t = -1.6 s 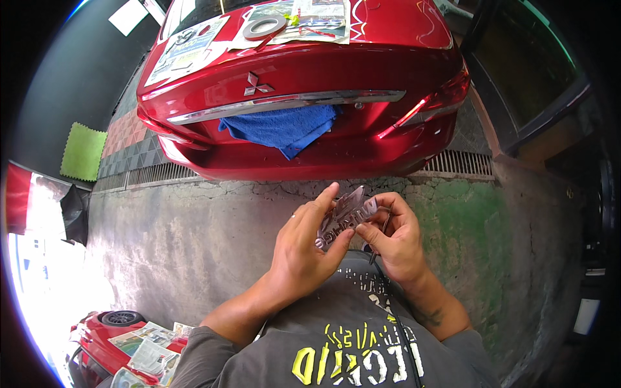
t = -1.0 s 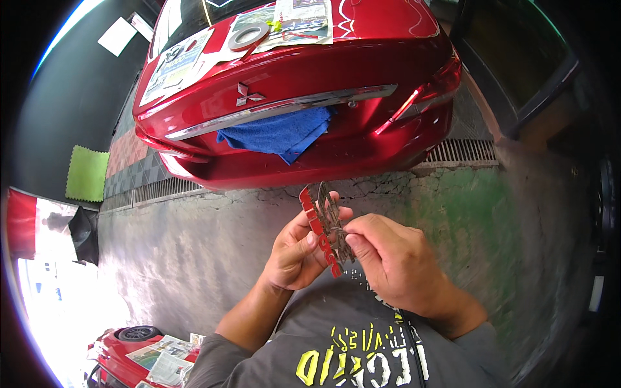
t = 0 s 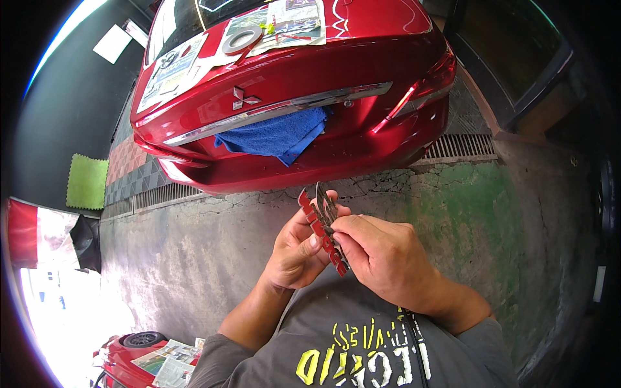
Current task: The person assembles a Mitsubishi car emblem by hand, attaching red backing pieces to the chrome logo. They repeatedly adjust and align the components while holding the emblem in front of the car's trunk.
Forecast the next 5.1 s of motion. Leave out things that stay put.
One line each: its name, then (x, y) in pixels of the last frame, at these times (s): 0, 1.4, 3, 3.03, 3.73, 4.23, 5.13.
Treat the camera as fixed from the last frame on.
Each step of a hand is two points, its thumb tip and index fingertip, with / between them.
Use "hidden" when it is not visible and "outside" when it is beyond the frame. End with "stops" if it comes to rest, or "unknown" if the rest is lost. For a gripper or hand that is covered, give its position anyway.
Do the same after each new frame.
chrome lettering emblem with red backing: (324, 229) (326, 230) (319, 231) (319, 230) (331, 249) (322, 240) (305, 235)
left hand: (317, 239)/(329, 194) (330, 252)/(321, 200) (325, 251)/(310, 202) (325, 250)/(310, 204) (322, 253)/(333, 245) (316, 256)/(325, 257) (305, 273)/(336, 220)
right hand: (343, 238)/(340, 227) (344, 243)/(351, 238) (345, 251)/(350, 245) (345, 251)/(349, 245) (353, 258)/(349, 259) (341, 253)/(345, 261) (340, 251)/(338, 243)

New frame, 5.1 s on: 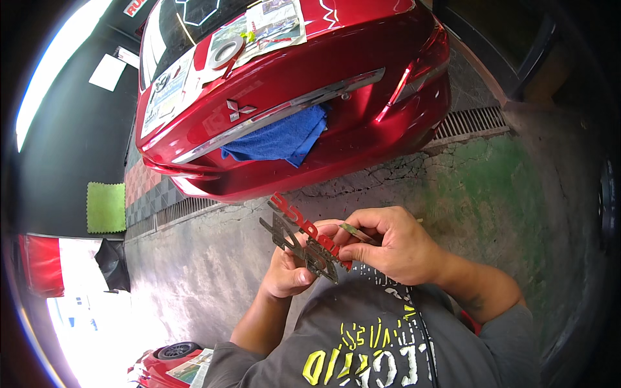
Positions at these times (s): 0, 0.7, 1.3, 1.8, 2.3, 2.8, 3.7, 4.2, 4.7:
chrome lettering emblem with red backing: (306, 241) (300, 227) (301, 223) (295, 213) (295, 212) (302, 211) (315, 226) (300, 215) (311, 222)
slim metal craft knife: (359, 234) hidden hidden hidden hidden hidden hidden (374, 234) (407, 208)
left hand: (307, 279)/(338, 221) (316, 261)/(316, 210) (316, 258)/(316, 208) (306, 248)/(315, 202) (306, 247)/(316, 204) (317, 246)/(318, 202) (328, 243)/(321, 213) (316, 249)/(312, 203) (329, 254)/(319, 210)
right hand: (342, 253)/(340, 245) (345, 229)/(352, 225) (344, 227)/(349, 222) (342, 225)/(344, 218) (341, 219)/(342, 213) (343, 220)/(344, 212) (332, 216)/(337, 217) (346, 211)/(347, 215) (337, 222)/(340, 215)

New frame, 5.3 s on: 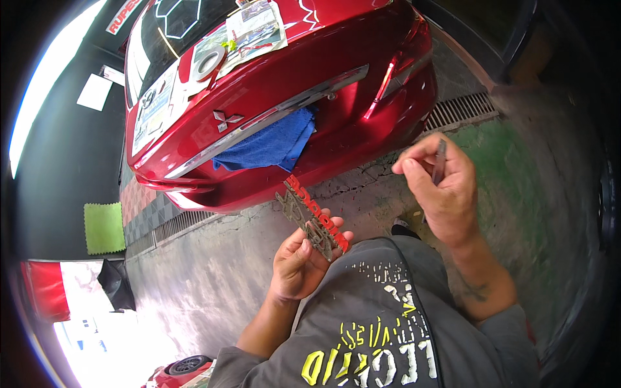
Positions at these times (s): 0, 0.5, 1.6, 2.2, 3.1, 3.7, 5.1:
chrome lettering emblem with red backing: (311, 217) (315, 217) (318, 214) (303, 235) (252, 242) (233, 251) (257, 139)
slim metal craft knife: (439, 165) (440, 197) hidden (341, 226) (292, 256) (300, 260) (297, 119)
left hand: (305, 243)/(324, 212) (306, 234)/(326, 213) (324, 232)/(326, 236) (291, 234)/(296, 251) (244, 252)/(255, 248) (225, 258)/(235, 257) (244, 145)/(247, 144)
right hand: (405, 160)/(408, 163) (413, 193)/(413, 177) (423, 213)/(413, 198) (321, 224)/(318, 218) (276, 246)/(279, 234) (290, 252)/(287, 235) (285, 131)/(289, 136)

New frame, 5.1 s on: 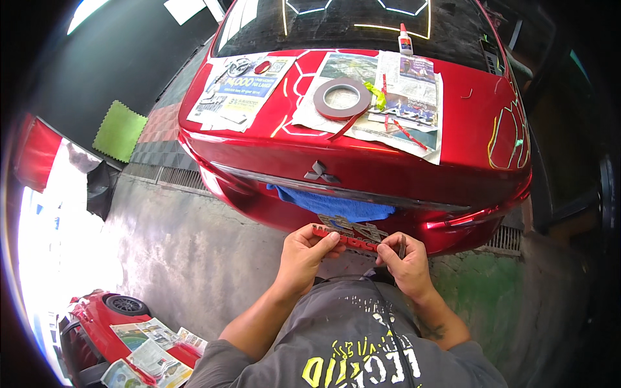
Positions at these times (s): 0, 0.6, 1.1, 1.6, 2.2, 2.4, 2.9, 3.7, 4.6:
chrome lettering emblem with red backing: (349, 236) (370, 222) (308, 166) (274, 124) (254, 143) (263, 142) (284, 141) (327, 108) (316, 97)
slim metal craft knife: (401, 251) (417, 245) (387, 236) (386, 196) (416, 94) (410, 91) (407, 83) stops
strip of red-backed tape: hidden hidden hidden hidden hidden hidden hidden (387, 81) (405, 107)
newspaper sheet with aerial photo: (374, 102) (374, 102) (374, 102) (374, 102) (374, 102) (374, 102) (374, 102) (377, 117) (371, 86)
left hand: (334, 234)/(336, 232) (352, 216)/(352, 220) (283, 167)/(289, 166) (250, 134)/(260, 129) (233, 130)/(240, 127) (238, 131)/(243, 128) (259, 120)/(264, 118) (328, 99)/(324, 103) (324, 86)/(322, 98)
right hand: (380, 248)/(379, 252) (400, 237)/(397, 243) (380, 250)/(376, 244) (370, 205)/(381, 184) (421, 108)/(423, 99) (416, 100)/(416, 90) (348, 132)/(344, 134) (407, 71)/(405, 70) (440, 129)/(442, 123)

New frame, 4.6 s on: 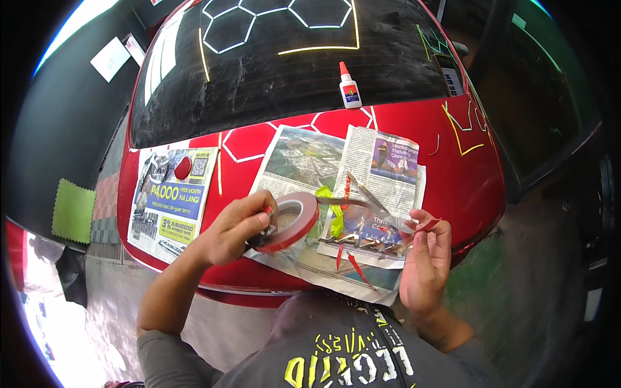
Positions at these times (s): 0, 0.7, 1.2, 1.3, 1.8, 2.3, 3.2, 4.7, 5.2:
chrome lettering emblem with red backing: (261, 231) hidden hidden hidden (294, 247) (278, 246) (301, 224) (321, 228) (318, 231)
roll of double-sided tape: (286, 222) (293, 226) (296, 219) (295, 223) (289, 240) stops
strip of red-backed tape: (374, 209) (378, 219) (377, 234) (375, 239) (391, 220) (372, 209) (305, 214) (315, 217) (315, 219)
left hand: (268, 217)/(268, 224) (294, 235)/(287, 226) (323, 242)/(314, 232) (320, 244)/(311, 235) (295, 251)/(287, 250) (273, 219)/(273, 222) (279, 208)/(277, 189) (299, 210)/(295, 186) (296, 210)/(294, 185)
right hand: (420, 233)/(421, 224) (418, 199)/(415, 193) (394, 235)/(391, 226) (394, 239)/(391, 232) (460, 196)/(451, 195) (408, 231)/(408, 222) (305, 212)/(306, 194) (309, 201)/(312, 193) (308, 201)/(309, 193)

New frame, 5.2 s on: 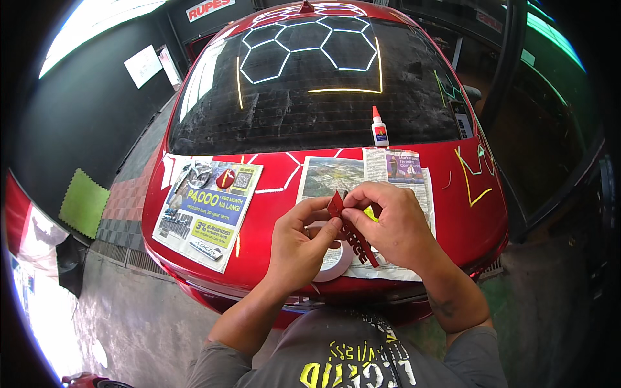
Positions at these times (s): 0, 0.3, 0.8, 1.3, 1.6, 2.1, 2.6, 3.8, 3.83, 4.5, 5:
chrome lettering emblem with red backing: (354, 239) (355, 239) (346, 216) (331, 215) (332, 219) (331, 216) (334, 214) (333, 214) (333, 215) (330, 218) (334, 221)
strip of red-backed tape: (352, 228) (353, 228) (329, 208) (327, 218) (329, 224) (326, 222) (329, 221) (327, 220) (327, 220) (323, 222) (328, 225)
left hand: (338, 220)/(336, 201) (337, 220)/(336, 202) (330, 212)/(330, 210) (298, 204)/(299, 206) (309, 211)/(301, 205) (310, 210)/(288, 193) (312, 209)/(284, 188) (312, 210)/(281, 187) (312, 210)/(281, 187) (340, 226)/(342, 220) (342, 232)/(344, 228)
right hand: (349, 212)/(350, 206) (348, 213)/(351, 207) (345, 217)/(346, 208) (359, 247)/(366, 232) (363, 244)/(365, 228) (364, 234)/(368, 219) (371, 222)/(374, 209) (370, 224)/(374, 210) (370, 224)/(374, 211) (366, 231)/(364, 222) (368, 233)/(366, 232)

